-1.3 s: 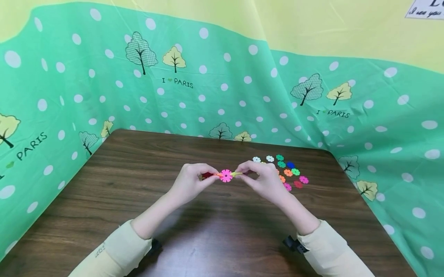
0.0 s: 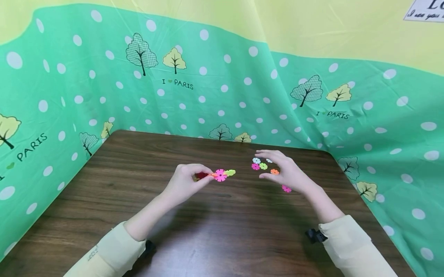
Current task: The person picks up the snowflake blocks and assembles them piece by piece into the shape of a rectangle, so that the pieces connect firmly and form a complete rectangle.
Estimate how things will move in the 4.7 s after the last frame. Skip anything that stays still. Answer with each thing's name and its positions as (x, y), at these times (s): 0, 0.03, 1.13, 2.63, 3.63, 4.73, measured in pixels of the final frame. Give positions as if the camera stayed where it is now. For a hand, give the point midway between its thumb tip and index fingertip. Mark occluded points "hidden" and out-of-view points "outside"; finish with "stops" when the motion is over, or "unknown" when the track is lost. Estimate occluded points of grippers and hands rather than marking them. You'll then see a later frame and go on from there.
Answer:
multicolored snowflake block chain: (215, 175) (215, 175) (215, 178) (217, 176) (223, 174) (226, 174)
orange snowflake block: hidden hidden (281, 180) (268, 162) (246, 169) (244, 171)
left hand: (220, 179) (220, 178) (220, 181) (224, 178) (230, 176) (232, 178)
right hand: (265, 167) (267, 167) (288, 180) (275, 164) (253, 168) (250, 171)

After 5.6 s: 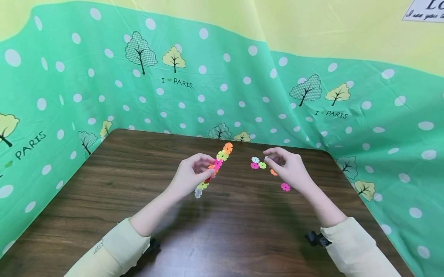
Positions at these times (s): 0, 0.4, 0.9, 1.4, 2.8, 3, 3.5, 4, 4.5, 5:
multicolored snowflake block chain: (214, 168) (213, 170) (212, 173) (212, 174) (211, 175) (211, 175) (213, 174) (215, 177) (219, 179) (221, 180)
orange snowflake block: (228, 148) (216, 145) (212, 147) (210, 150) (212, 153) (212, 152) (214, 151) (216, 153) (220, 154) (223, 154)
pink snowflake block: (285, 187) (285, 187) (285, 187) (285, 185) (285, 180) (284, 174) (273, 157) (263, 147) (244, 151) (235, 156)
left hand: (222, 168) (220, 160) (217, 161) (218, 163) (219, 165) (220, 164) (223, 162) (225, 158) (229, 159) (232, 159)
right hand: (272, 158) (285, 167) (287, 183) (290, 186) (289, 183) (287, 176) (276, 158) (265, 150) (249, 153) (243, 157)

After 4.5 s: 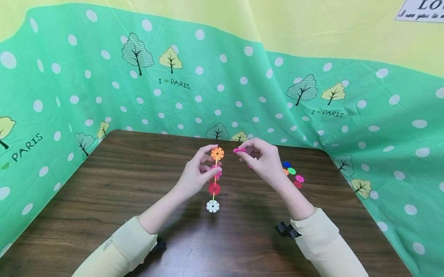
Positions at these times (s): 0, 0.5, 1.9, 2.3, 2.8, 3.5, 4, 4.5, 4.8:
multicolored snowflake block chain: (216, 178) (217, 179) (214, 179) (209, 182) stops
orange snowflake block: (217, 154) (220, 154) (217, 154) (212, 159) (208, 159) (208, 159) (206, 159) (208, 159) (209, 158)
pink snowflake block: (239, 150) (231, 155) (227, 155) (222, 160) stops
orange snowflake block: (272, 171) (272, 171) (272, 171) (272, 171) (272, 171) (272, 172) (272, 171) (268, 161) (266, 155)
left hand: (226, 158) (228, 159) (227, 159) (221, 164) stops
right hand: (245, 153) (239, 156) (240, 157) (256, 160) (272, 166) (279, 172) (278, 172) (275, 163) (272, 156)

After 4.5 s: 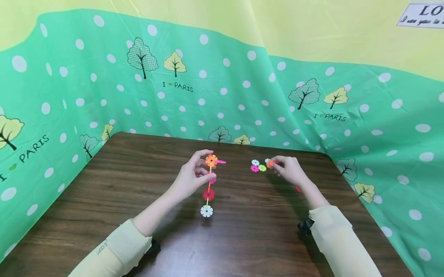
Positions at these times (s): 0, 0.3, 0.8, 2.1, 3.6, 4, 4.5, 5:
pink snowflake block: (221, 162) (222, 161) (224, 160) (227, 160) (225, 160) (220, 158) (215, 157) (213, 158)
orange snowflake block: (271, 164) (269, 158) (256, 154) (236, 161) (234, 160) (228, 158) (223, 157) (222, 159)
left hand: (221, 165) (222, 165) (225, 163) (231, 169) (229, 167) (223, 164) (218, 163) (217, 164)
right hand: (277, 166) (275, 159) (263, 153) (243, 159) (253, 155) (261, 157) (267, 164) (268, 168)

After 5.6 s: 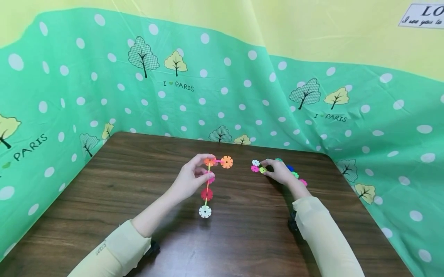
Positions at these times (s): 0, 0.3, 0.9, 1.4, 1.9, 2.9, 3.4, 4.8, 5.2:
lime snowflake block: (263, 169) (264, 169) (261, 166) (260, 155) (254, 153) (242, 157) (238, 159) stops
left hand: (221, 167) (221, 166) (222, 165) (222, 163) (224, 161) (228, 163) stops
right hand: (269, 169) (269, 170) (267, 168) (266, 155) (261, 153) (248, 159) (245, 161) stops

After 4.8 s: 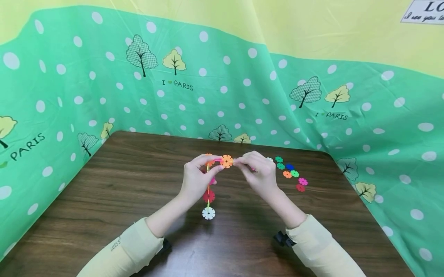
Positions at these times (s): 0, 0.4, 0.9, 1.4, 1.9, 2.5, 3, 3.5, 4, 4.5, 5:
orange snowflake block: (209, 161) (211, 161) (210, 162) (204, 163) (204, 164) (205, 168) stops
pink snowflake block: (217, 160) (219, 160) (219, 164) (214, 164) (214, 164) (213, 168) (211, 166) stops
orange snowflake block: (226, 161) (228, 161) (228, 165) (223, 163) (223, 163) (223, 165) (220, 163) stops
pink snowflake block: (255, 167) (255, 167) (255, 167) (255, 167) (255, 167) (255, 167) (256, 168) (259, 172) (260, 162) (255, 158) (250, 157)
right hand: (240, 163) (243, 164) (245, 167) (260, 157) (263, 161) (261, 167) (262, 170) (264, 173) (264, 164) (259, 159) (255, 157)

